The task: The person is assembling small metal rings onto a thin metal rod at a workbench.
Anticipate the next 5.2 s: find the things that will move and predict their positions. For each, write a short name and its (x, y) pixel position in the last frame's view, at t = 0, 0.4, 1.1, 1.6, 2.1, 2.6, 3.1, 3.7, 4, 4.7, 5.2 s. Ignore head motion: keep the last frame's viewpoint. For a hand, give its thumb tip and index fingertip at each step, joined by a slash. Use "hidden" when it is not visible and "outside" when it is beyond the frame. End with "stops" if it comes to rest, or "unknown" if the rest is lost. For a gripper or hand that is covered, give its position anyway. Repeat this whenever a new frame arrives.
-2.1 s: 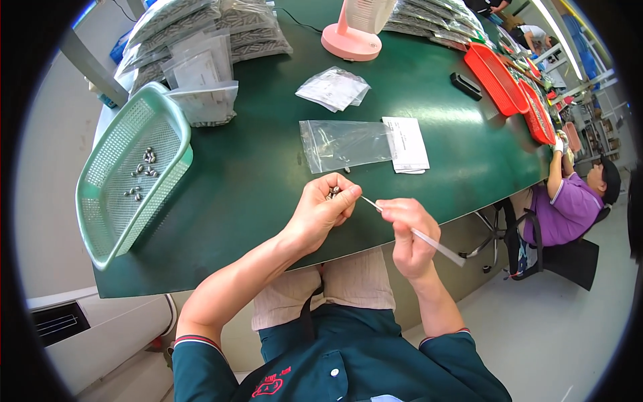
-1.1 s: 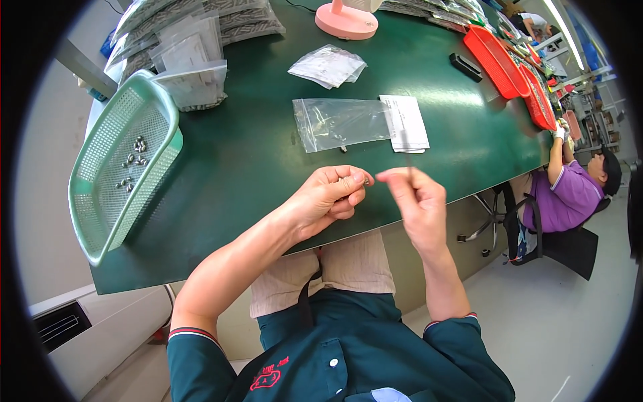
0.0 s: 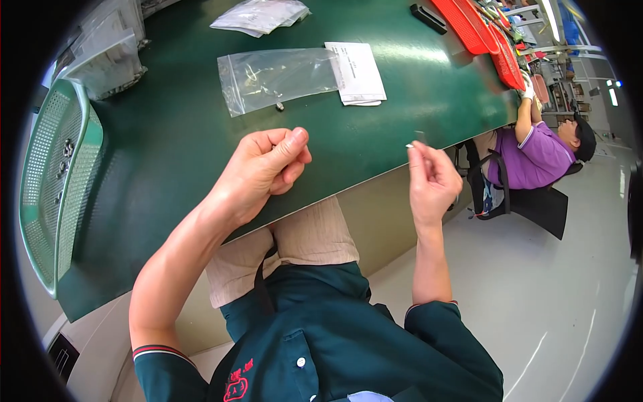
thin metal rod: (421, 143) hidden hidden (432, 221) (408, 226) (404, 227) (408, 225) (397, 237) (408, 241) (98, 151) (60, 147)
handful of small metal rings: hidden hidden hidden hidden (374, 235) (372, 235) (366, 236) (362, 245) (358, 245) (322, 237) (315, 235)
small metal ring: (409, 147) (419, 149) (434, 158) (426, 212) (398, 228) (394, 229) (394, 232) (395, 235) (401, 236) hidden hidden
left hand: (302, 129)/(301, 164) (302, 132)/(301, 168) (304, 134)/(302, 171) (362, 221)/(359, 250) (390, 231)/(392, 243) (389, 230)/(389, 244) (383, 230)/(384, 246) (380, 242)/(382, 253) (375, 244)/(376, 254) (326, 219)/(336, 228) (308, 210)/(329, 226)
right hand: (404, 153)/(407, 149) (418, 154)/(421, 148) (431, 164)/(433, 159) (429, 214)/(423, 211) (402, 229)/(395, 227) (398, 229)/(391, 229) (393, 235)/(388, 230) (396, 235)/(388, 238) (405, 235)/(395, 238) (110, 181)/(107, 175) (65, 164)/(72, 139)

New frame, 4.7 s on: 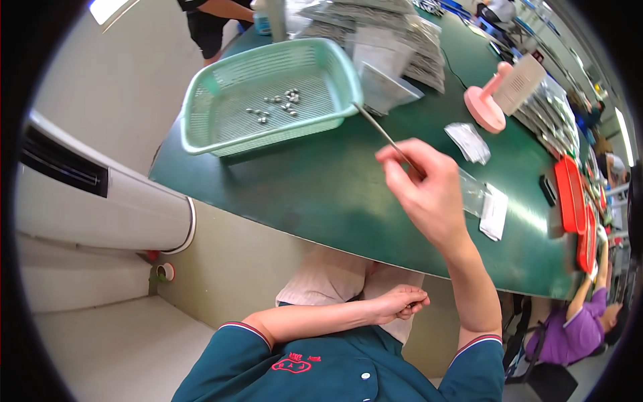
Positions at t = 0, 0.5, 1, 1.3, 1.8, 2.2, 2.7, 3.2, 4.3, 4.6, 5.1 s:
thin metal rod: (396, 149) (334, 101) (455, 290) (447, 307) (451, 322) (455, 322) (448, 329) (457, 319) (481, 294) (477, 291) (475, 294)
handful of small metal rings: (410, 307) (411, 300) (419, 308) (424, 322) (423, 311) (427, 316) (424, 321) (426, 319) hidden hidden (419, 240)
small metal ring: hidden hidden hidden hidden (441, 318) (447, 323) (444, 328) hidden hidden (434, 251) (438, 249)
left hand: (422, 296)/(423, 306) (420, 281)/(424, 300) (430, 286)/(442, 295) (438, 302)/(446, 306) (439, 313)/(437, 321) (442, 318)/(440, 327) (440, 323)/(436, 332) (438, 331)/(434, 332) unknown
right hand: (389, 169)/(387, 164) (331, 115)/(344, 109) (441, 298)/(443, 292) (432, 316)/(434, 311) (438, 323)/(443, 316) (448, 325)/(444, 321) (444, 332)/(440, 327) (440, 330)/(444, 323) (474, 284)/(464, 279) (465, 275)/(464, 272) (462, 280)/(461, 275)

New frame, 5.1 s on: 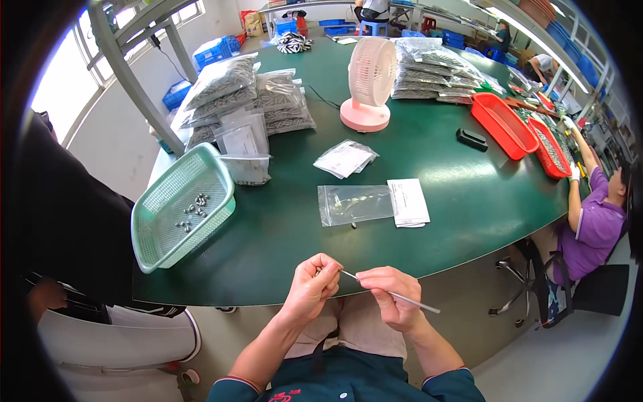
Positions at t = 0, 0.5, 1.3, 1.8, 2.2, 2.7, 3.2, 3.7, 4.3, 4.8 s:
thin metal rod: (391, 292) (387, 294) (377, 278) (376, 270) (372, 274) (367, 307) (372, 302) hidden hidden hidden
handful of small metal rings: (318, 270) hidden hidden hidden hidden (307, 277) (315, 283) (354, 302) hidden hidden
small metal ring: (341, 269) (335, 271) (324, 271) (325, 264) (326, 264) (331, 273) (337, 281) (365, 287) (442, 269) (433, 265)
left hand: (331, 262)/(335, 270) (324, 263)/(327, 272) (315, 262)/(319, 271) (316, 258)/(319, 269) (315, 258)/(320, 270) (323, 268)/(325, 275) (328, 272)/(332, 281) (358, 278)/(365, 294) (403, 289)/(404, 307) (394, 294)/(393, 315)
right hand: (368, 287)/(365, 283) (359, 291)/(356, 286) (351, 281)/(346, 280) (355, 275)/(348, 276) (355, 277)/(349, 273) (353, 302)/(345, 295) (365, 300)/(356, 297) (415, 278)/(405, 288) (441, 277)/(444, 274) (441, 262)/(448, 260)

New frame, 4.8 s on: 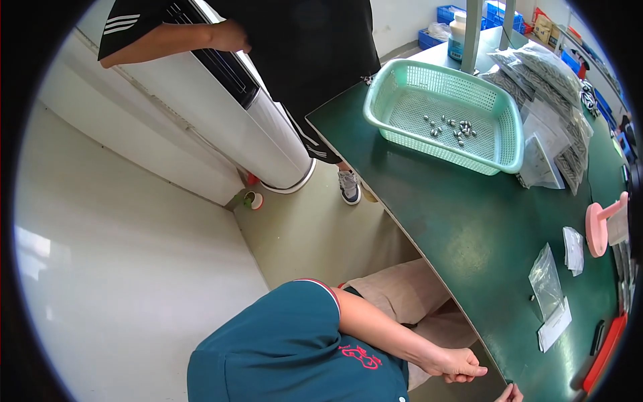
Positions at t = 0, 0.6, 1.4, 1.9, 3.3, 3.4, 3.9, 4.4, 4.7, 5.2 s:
thin metal rod: hidden outside outside outside (512, 394) (533, 341) (510, 160) (522, 363) (470, 393) outside
handful of small metal rings: hidden hidden hidden (437, 399) (434, 391) (436, 388) (449, 378) (448, 383) (447, 387) hidden
small metal ring: (509, 382) (509, 390) outside outside hidden hidden hidden hidden hidden hidden
left hand: (485, 370)/(463, 378) (463, 367)/(447, 375) (462, 382)/(446, 388) outside (448, 385)/(442, 394) (447, 382)/(446, 389) (462, 371)/(457, 380) (468, 378)/(462, 390) (465, 378)/(465, 389) (455, 383)/(450, 392)
right hand: (514, 387)/(516, 391) (511, 394)/(514, 395) outside outside (494, 382)/(497, 382) (526, 337)/(530, 340) (510, 162)/(514, 170) (508, 353)/(510, 365) (454, 386)/(461, 381) (445, 398)/(453, 395)

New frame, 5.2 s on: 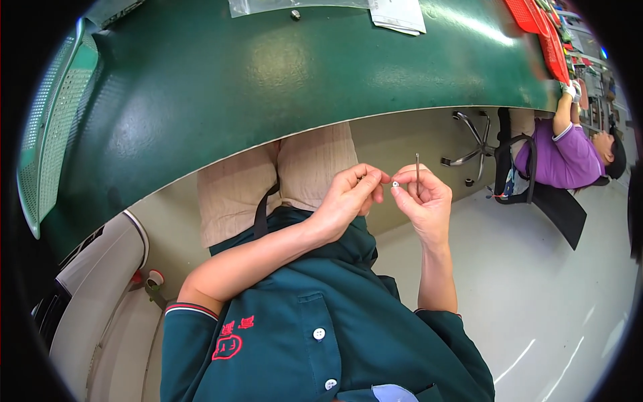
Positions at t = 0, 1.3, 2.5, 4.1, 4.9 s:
thin metal rod: (418, 184) (418, 192) hidden (434, 197) (414, 197)
handful of small metal rings: hidden (373, 194) (359, 184) (346, 185) (362, 193)
small metal ring: (395, 185) (399, 197) hidden (433, 184) (386, 199)
left hand: (374, 172)/(385, 182) (392, 195)/(394, 201) (373, 178)/(382, 186) (361, 181)/(369, 191) (377, 193)/(381, 200)
right hand: (390, 193)/(392, 182) (395, 204)/(398, 193) (478, 97)/(478, 102) (437, 182)/(432, 182) (386, 202)/(385, 190)

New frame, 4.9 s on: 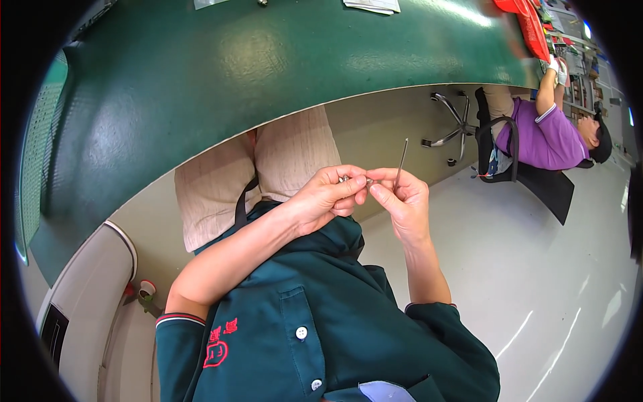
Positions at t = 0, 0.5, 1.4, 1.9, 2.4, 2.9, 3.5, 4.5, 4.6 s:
thin metal rod: (398, 179) (390, 163) hidden (367, 147) (365, 155) (367, 163) hidden (380, 165) (380, 165)
handful of small metal rings: (344, 179) (336, 185) (325, 177) (330, 189) (323, 168) (325, 173) (333, 179) stops
small metal ring: (370, 183) (359, 159) hidden hidden hidden hidden hidden hidden hidden
small metal ring: hidden hidden hidden hidden (350, 164) (354, 173) (362, 180) stops
left hand: (360, 177)/(365, 184) (346, 158)/(358, 166) (329, 150)/(353, 153) (340, 160)/(359, 139) (337, 161)/(349, 165) (343, 168)/(354, 174) (356, 177)/(360, 185) stops
right hand: (370, 186)/(368, 173) (359, 165)/(367, 158) unknown

